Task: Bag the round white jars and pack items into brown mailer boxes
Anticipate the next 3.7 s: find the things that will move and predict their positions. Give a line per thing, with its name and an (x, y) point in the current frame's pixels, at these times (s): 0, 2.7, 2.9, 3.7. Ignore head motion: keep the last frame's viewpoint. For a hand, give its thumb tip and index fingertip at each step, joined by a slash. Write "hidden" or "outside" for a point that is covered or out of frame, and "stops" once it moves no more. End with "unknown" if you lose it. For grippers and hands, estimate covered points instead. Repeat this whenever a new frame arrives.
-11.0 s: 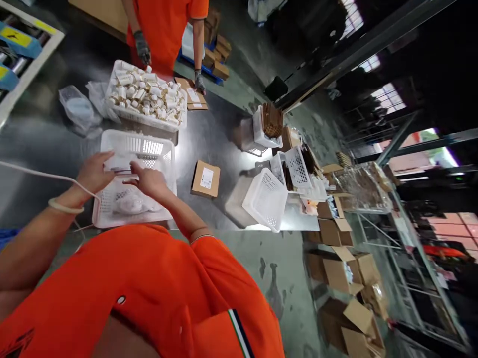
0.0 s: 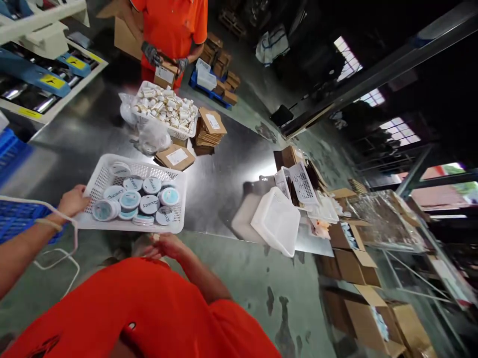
white basket of round jars: (134, 194) (90, 155) stops
clear bubble bag: hidden (96, 158) (96, 157) (93, 149)
round white jar: hidden (116, 164) (116, 164) (96, 149)
right hand: (148, 234)/(152, 238) (120, 142)/(116, 149) (123, 149)/(127, 151) (95, 158)/(105, 152)

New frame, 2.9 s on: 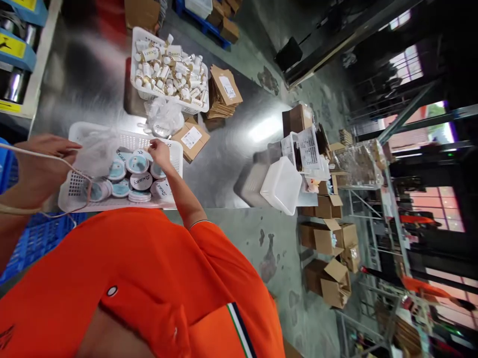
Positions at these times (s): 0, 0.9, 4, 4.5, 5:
clear bubble bag: (114, 160) (113, 154) (110, 65) stops
round white jar: (137, 163) (116, 154) (113, 58) stops
clear bubble bag: hidden hidden (102, 144) (111, 159) (128, 163)
right hand: (139, 144)/(143, 146) (119, 165)/(125, 154) (121, 135)/(124, 146) (120, 159)/(130, 164) (155, 161)/(158, 156)

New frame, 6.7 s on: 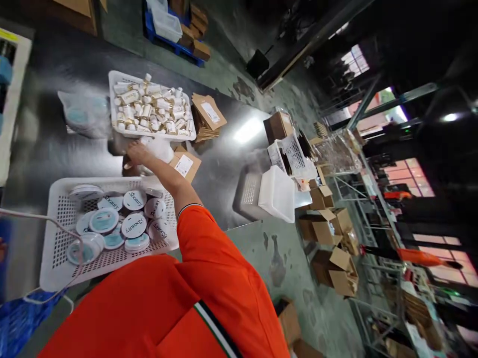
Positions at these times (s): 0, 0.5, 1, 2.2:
crumpled white plastic bag: (158, 151) (196, 165) (199, 184) (201, 192)
flat brown mailer with label: (184, 165) (207, 181) (217, 196) (218, 210)
right hand: (126, 154)/(131, 155) (170, 163)/(174, 166) (186, 177)/(182, 164) (110, 208)/(114, 204)

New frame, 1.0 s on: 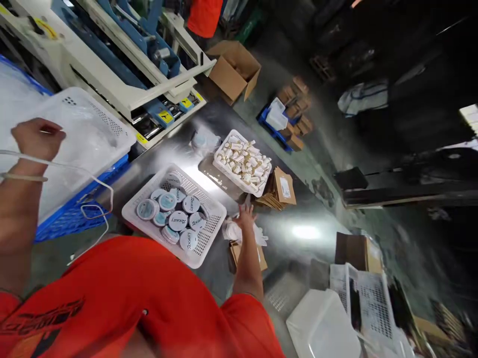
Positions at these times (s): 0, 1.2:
flat brown mailer with label: (248, 258) (254, 265)
right hand: (234, 218)/(237, 207) (186, 194)/(192, 194)

